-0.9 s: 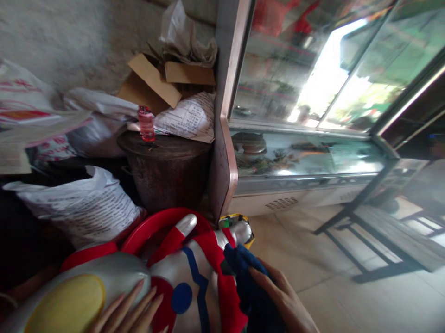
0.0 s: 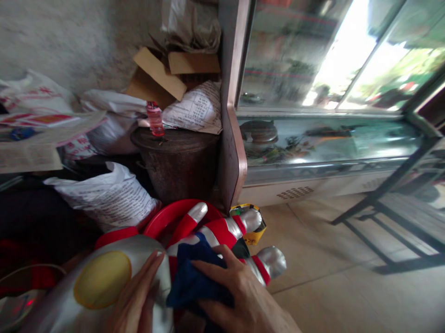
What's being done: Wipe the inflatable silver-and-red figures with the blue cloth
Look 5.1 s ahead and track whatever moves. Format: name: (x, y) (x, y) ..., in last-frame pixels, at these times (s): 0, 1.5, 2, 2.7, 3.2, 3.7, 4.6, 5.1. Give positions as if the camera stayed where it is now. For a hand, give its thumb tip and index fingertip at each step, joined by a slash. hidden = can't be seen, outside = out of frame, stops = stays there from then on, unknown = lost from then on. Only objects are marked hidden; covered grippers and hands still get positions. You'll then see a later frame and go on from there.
blue cloth: (195, 275) hidden (204, 275) (203, 262) (212, 264) (194, 282) (235, 222) (202, 217)
inflatable silver-and-red figure: (170, 273) (166, 269) (166, 269) (175, 272) (177, 281) (172, 259) (191, 264) (187, 257)

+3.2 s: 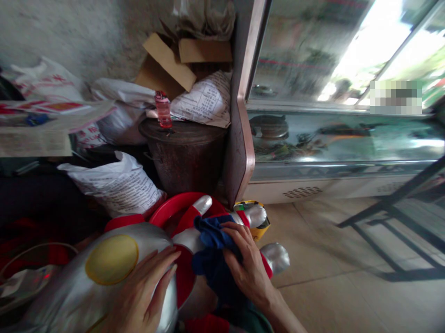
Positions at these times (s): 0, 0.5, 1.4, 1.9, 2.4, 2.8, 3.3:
blue cloth: (216, 254) (198, 270) (240, 216) (207, 209) (216, 209) (236, 211) (247, 210)
inflatable silver-and-red figure: (182, 268) (177, 247) (195, 253) (191, 247) (192, 247) stops
left hand: (172, 271)/(181, 252) (177, 272)/(188, 253) (213, 223)/(209, 214) (207, 217)/(213, 210) unknown
right hand: (223, 251)/(212, 235) (210, 290)/(196, 272) (249, 199)/(243, 192) (206, 195)/(206, 194) (224, 211)/(223, 202) (244, 196)/(241, 193) (247, 213)/(245, 208)

